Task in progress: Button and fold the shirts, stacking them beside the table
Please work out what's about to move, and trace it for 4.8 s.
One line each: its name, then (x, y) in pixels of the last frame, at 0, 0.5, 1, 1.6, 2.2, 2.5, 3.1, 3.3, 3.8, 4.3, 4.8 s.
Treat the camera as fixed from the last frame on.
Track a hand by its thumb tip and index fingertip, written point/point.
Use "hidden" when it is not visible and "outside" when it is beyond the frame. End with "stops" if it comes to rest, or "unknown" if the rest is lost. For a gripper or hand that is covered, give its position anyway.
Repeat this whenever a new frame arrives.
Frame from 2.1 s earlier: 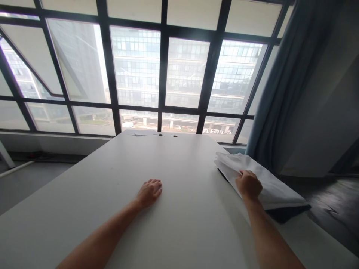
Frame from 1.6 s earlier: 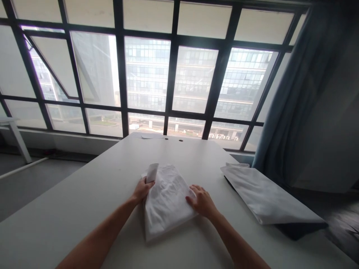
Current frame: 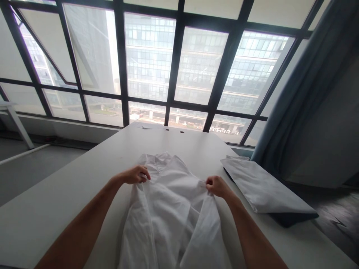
white button-up shirt: (171, 217) (170, 210) (178, 204) (168, 198) (166, 193) (172, 197) (167, 192) (165, 191) (169, 182) (169, 184) (168, 186)
left hand: (147, 181)/(149, 181) (159, 196)/(161, 191) (163, 191)/(161, 192) (160, 176)/(153, 182) (110, 145)/(105, 153) (128, 160)/(126, 155) unknown
right hand: (207, 187)/(204, 188) (187, 214)/(170, 200) (226, 167)/(223, 170) (193, 188)/(191, 184) (204, 180)/(201, 177) (206, 172)/(204, 166) (179, 161)/(182, 166) (176, 156)/(178, 161) (179, 163)/(177, 161) unknown

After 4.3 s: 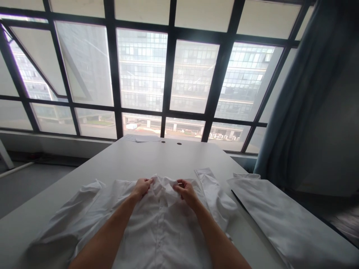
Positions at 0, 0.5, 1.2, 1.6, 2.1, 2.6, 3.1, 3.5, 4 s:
white button-up shirt: (162, 227) (160, 231) (161, 228) (162, 222) (165, 223) (166, 225) (165, 227) (166, 228) (168, 233)
left hand: (152, 178)/(150, 185) (151, 174)/(153, 177) (155, 200)/(154, 190) (160, 200)/(163, 200) (163, 201)/(164, 201) (162, 202)/(163, 203) (162, 201)/(164, 203) (159, 200)/(161, 201) (169, 229)/(169, 233)

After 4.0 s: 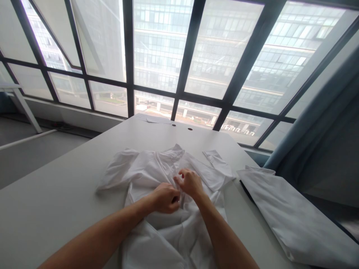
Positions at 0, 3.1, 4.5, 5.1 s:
white button-up shirt: (175, 205) (105, 171) (94, 180) (94, 180)
white button-up shirt: (292, 215) hidden (176, 206) (178, 214)
left hand: (176, 202)/(176, 206) (140, 160)/(138, 156) outside/(187, 266) (177, 208)/(184, 193)

